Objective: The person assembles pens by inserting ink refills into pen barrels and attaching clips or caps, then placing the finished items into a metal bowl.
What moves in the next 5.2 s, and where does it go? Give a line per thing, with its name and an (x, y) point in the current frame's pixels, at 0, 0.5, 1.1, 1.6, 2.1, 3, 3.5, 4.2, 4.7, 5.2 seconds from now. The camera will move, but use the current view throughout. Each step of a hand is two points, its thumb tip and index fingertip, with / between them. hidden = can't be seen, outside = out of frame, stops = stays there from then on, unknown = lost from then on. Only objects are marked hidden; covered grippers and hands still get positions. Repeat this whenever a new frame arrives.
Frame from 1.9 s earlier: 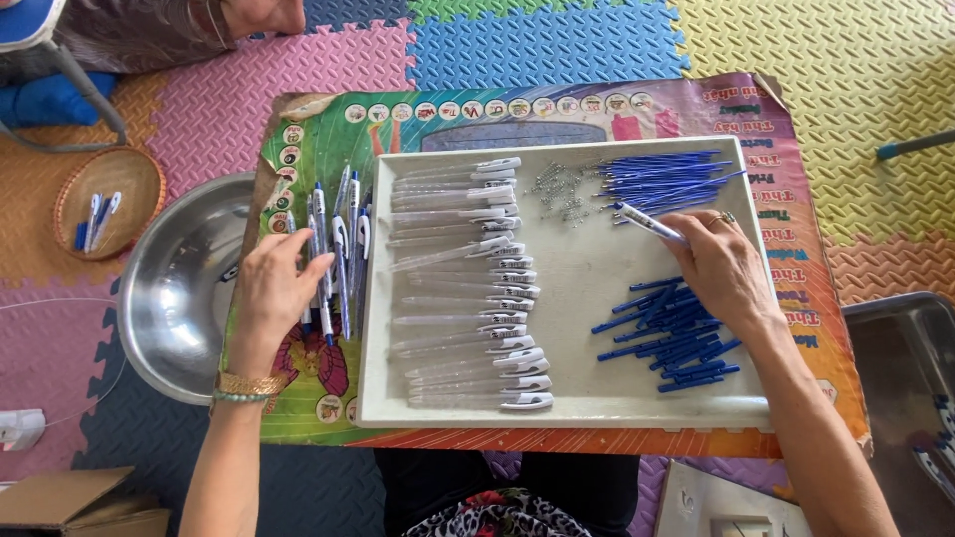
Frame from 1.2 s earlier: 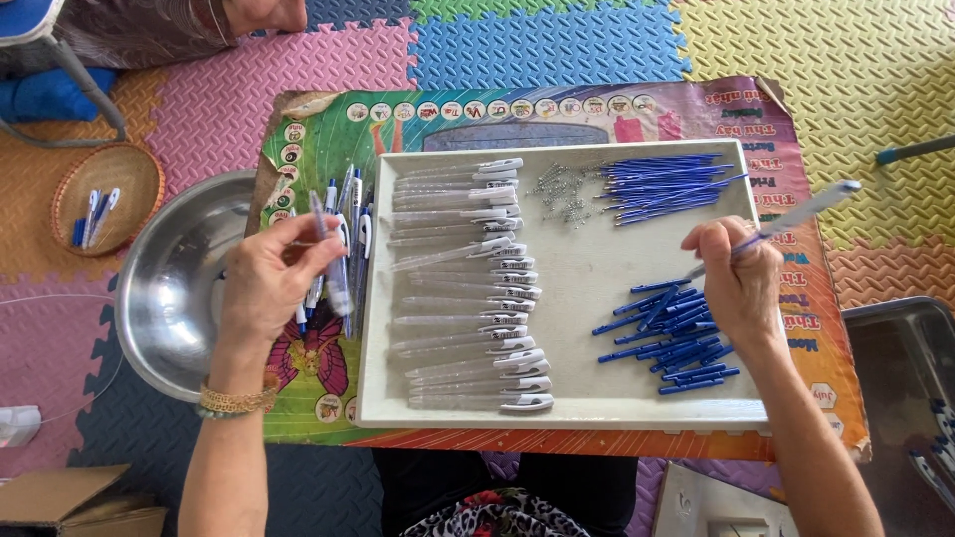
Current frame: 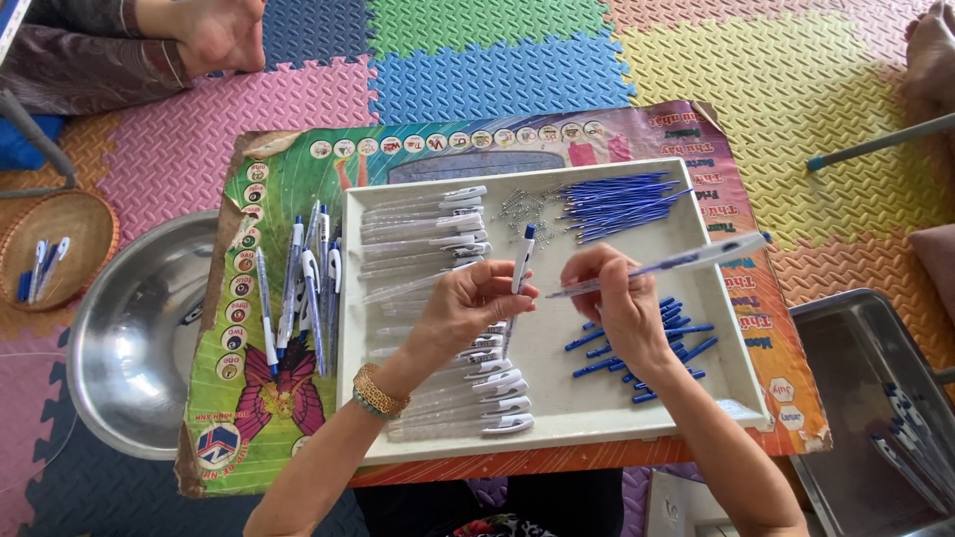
blue and white click pen: (664, 264) (636, 307) (629, 309) (665, 264) (745, 201) (762, 260) (765, 225) (760, 302) (738, 297) (713, 290)
clear pen with white clip: (515, 291) (513, 303) (516, 309) (520, 322) (522, 363) (549, 312) (563, 287) (531, 252) (433, 257) hidden
blue plastic plunger tube: hidden hidden hidden hidden (640, 257) (695, 286) (667, 254) hidden hidden hidden
thin blue ink refill: hidden hidden hidden hidden (592, 300) (608, 284) (615, 276) (624, 249) stops
left hand: (531, 305)/(531, 273) (526, 310)/(528, 272) (530, 313)/(528, 277) (535, 327)/(539, 294) (537, 369)/(558, 316) (516, 239)/(513, 239) (593, 302)/(580, 298) (552, 256)/(562, 234) (330, 274)/(310, 245) (279, 309)/(256, 274)
right hand: (606, 253)/(563, 281) (537, 293)/(543, 284) (531, 290)/(540, 290) (582, 267)/(571, 262) (667, 218)/(657, 248) (725, 260)/(711, 267) (717, 233)/(701, 238) (719, 322)/(704, 320) (705, 314)/(685, 306) (681, 308)/(660, 308)

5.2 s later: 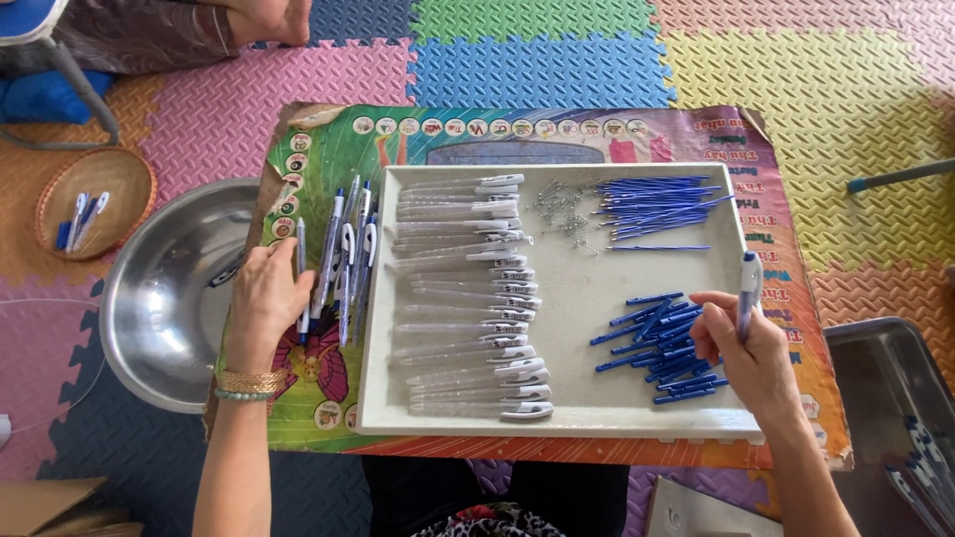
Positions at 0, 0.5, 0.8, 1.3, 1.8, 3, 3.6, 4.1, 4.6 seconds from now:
blue and white click pen: (748, 295) (720, 285) (655, 271) (652, 261) (685, 305) (683, 286) (789, 183) (671, 212) (663, 191)
clear pen with white clip: (301, 280) (359, 232) (521, 276) (569, 312) (550, 302) (546, 324) (536, 372) (518, 253) (513, 207)
left hand: (311, 275)/(291, 239) (370, 245)/(356, 230) (523, 291)/(499, 275) (575, 328)/(590, 291) (559, 308)/(569, 275) (560, 331)/(571, 303) (553, 372)/(586, 303) (526, 255)/(544, 253) (500, 198)/(508, 212)
right hand: (712, 310)/(690, 309) (673, 297)/(637, 308) (611, 283)/(581, 254) (613, 264)/(590, 282) (586, 298)/(589, 288) (619, 266)/(604, 270) (721, 200)/(699, 221) (658, 242)/(647, 225) (627, 221)/(618, 219)

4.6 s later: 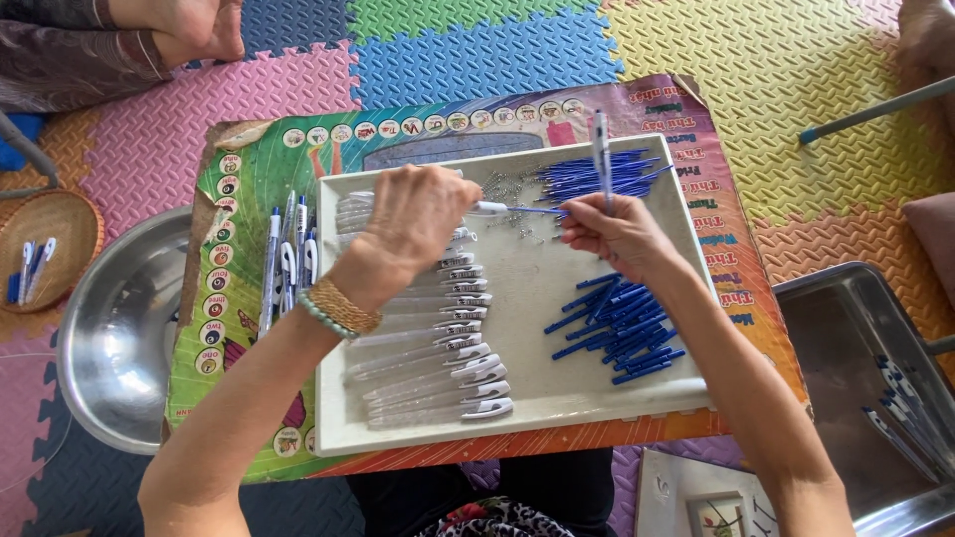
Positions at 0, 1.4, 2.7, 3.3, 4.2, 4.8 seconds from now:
blue and white click pen: (604, 172) (618, 246) (546, 219) (543, 215) (630, 213) (594, 246)
clear pen with white clip: (448, 209) (420, 269) (405, 273) hidden hidden hidden
clear pen with white clip: (270, 274) (270, 274) (247, 299) (423, 290) (484, 270) (484, 280)
thin blue ink refill: (534, 210) (603, 224) stops
left hand: (439, 199)/(449, 212) (443, 288)/(454, 270) (273, 274)/(264, 266) (449, 313)/(416, 302) (490, 267)/(499, 241) (484, 277)/(501, 244)
right hand: (573, 206)/(566, 205) (634, 263)/(644, 268) (516, 222)/(509, 275) (518, 238)/(478, 229) (569, 211)/(540, 248) (513, 253)/(521, 249)

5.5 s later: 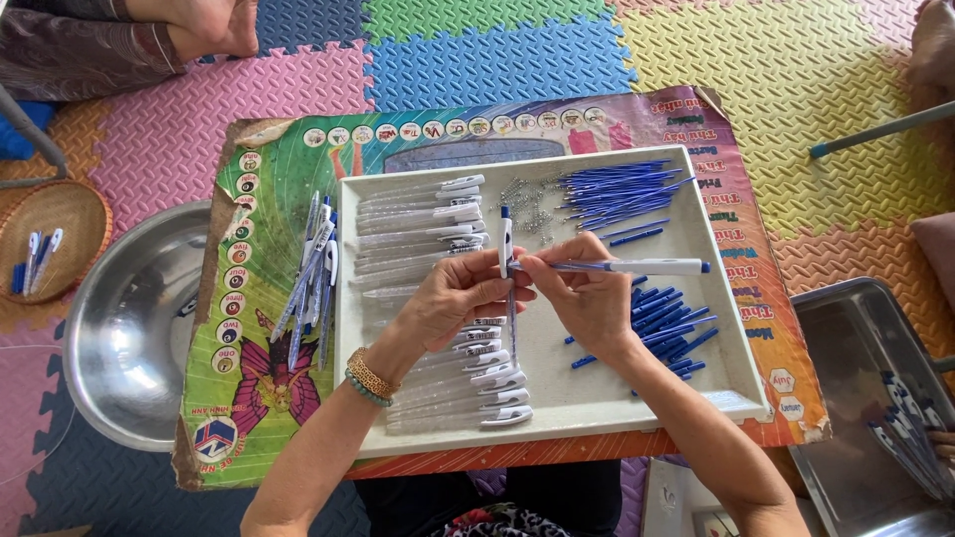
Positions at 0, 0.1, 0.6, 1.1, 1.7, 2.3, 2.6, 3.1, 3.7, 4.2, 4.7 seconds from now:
blue and white click pen: (615, 267) (612, 267) (564, 346) (593, 201) (693, 225) (736, 160) (736, 159) (723, 172) (626, 263) (632, 236) (466, 229)
clear pen with white clip: (509, 286) (508, 284) (499, 279) (516, 313) (478, 305) (477, 227) (477, 219) (428, 231) hidden hidden hidden
clear pen with white clip: hidden hidden hidden hidden hidden hidden hidden (302, 287) (303, 299) (296, 267) (357, 200)
blue plastic plunger tube: hidden hidden hidden (561, 254) (657, 286) (657, 286) (657, 286) (657, 286) hidden hidden hidden
thin blue ink refill: hidden hidden hidden hidden (555, 252) (663, 189) hidden hidden hidden hidden hidden
left hand: (510, 285)/(524, 251) (510, 285)/(522, 250) (507, 277)/(515, 242) (519, 322)/(538, 285) (492, 311)/(516, 271) (481, 233)/(499, 231) (487, 226)/(498, 222) (417, 276)/(418, 246) (309, 284)/(299, 268) (309, 276)/(300, 244) (368, 205)/(368, 187)
right hand: (523, 263)/(535, 259) (520, 264)/(533, 260) (511, 285)/(516, 292) (571, 229)/(566, 251) (681, 249)/(690, 245) (700, 165)/(677, 178) (701, 167)/(679, 180) (695, 184)/(681, 197) (642, 273)/(646, 271) (619, 262)/(609, 253) (458, 244)/(466, 211)

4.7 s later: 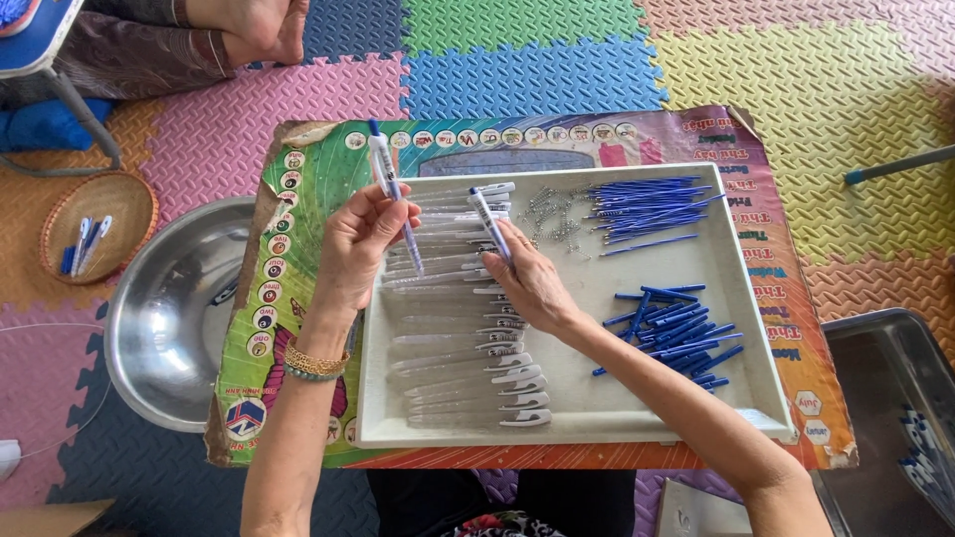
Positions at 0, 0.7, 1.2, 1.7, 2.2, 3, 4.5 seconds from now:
blue and white click pen: (494, 234) (564, 220) (679, 242) (650, 273) (646, 275) (649, 258) (616, 221)
clear pen with white clip: (395, 198) (471, 204) (538, 281) (540, 286) (538, 291) (538, 301) (512, 216)
left hand: (404, 204)/(404, 188) (491, 226)/(480, 200) (540, 271)/(552, 244) (545, 290)/(556, 260) (547, 291)/(555, 264) (545, 303)/(554, 280) (533, 234)/(546, 241)
right hand: (486, 248)/(495, 217) (551, 248)/(533, 258) (598, 246)/(596, 251) (567, 268)/(582, 265) (561, 269)/(576, 270) (586, 256)/(590, 262) (593, 235)/(575, 237)

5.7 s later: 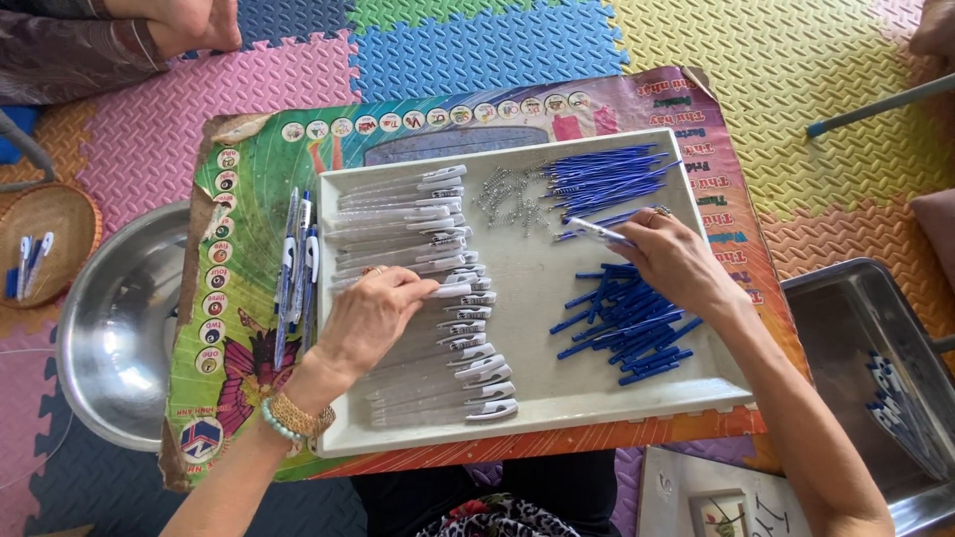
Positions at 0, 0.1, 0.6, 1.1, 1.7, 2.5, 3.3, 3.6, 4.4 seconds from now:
blue and white click pen: (604, 234) (598, 225) (539, 246) (558, 291) (553, 357) (625, 331) (577, 275) (579, 275) (571, 279)
clear pen with white clip: hidden hidden hidden (288, 275) (298, 297) (256, 280) (468, 301) (467, 297) (472, 303)
left hand: (416, 303)/(430, 291) (414, 309)/(428, 290) (325, 291)/(314, 258) (293, 277)/(277, 251) (303, 273)/(287, 257) (262, 262)/(263, 244) (475, 293)/(489, 258) (472, 289)/(486, 257) (481, 300)/(487, 267)
right hand: (618, 243)/(615, 237) (612, 241)/(611, 233) (514, 284)/(507, 250) (522, 301)/(511, 273) (529, 349)/(516, 311) (626, 319)/(587, 357) (488, 273)/(494, 264) (486, 277)/(499, 269) (481, 278)/(497, 278)

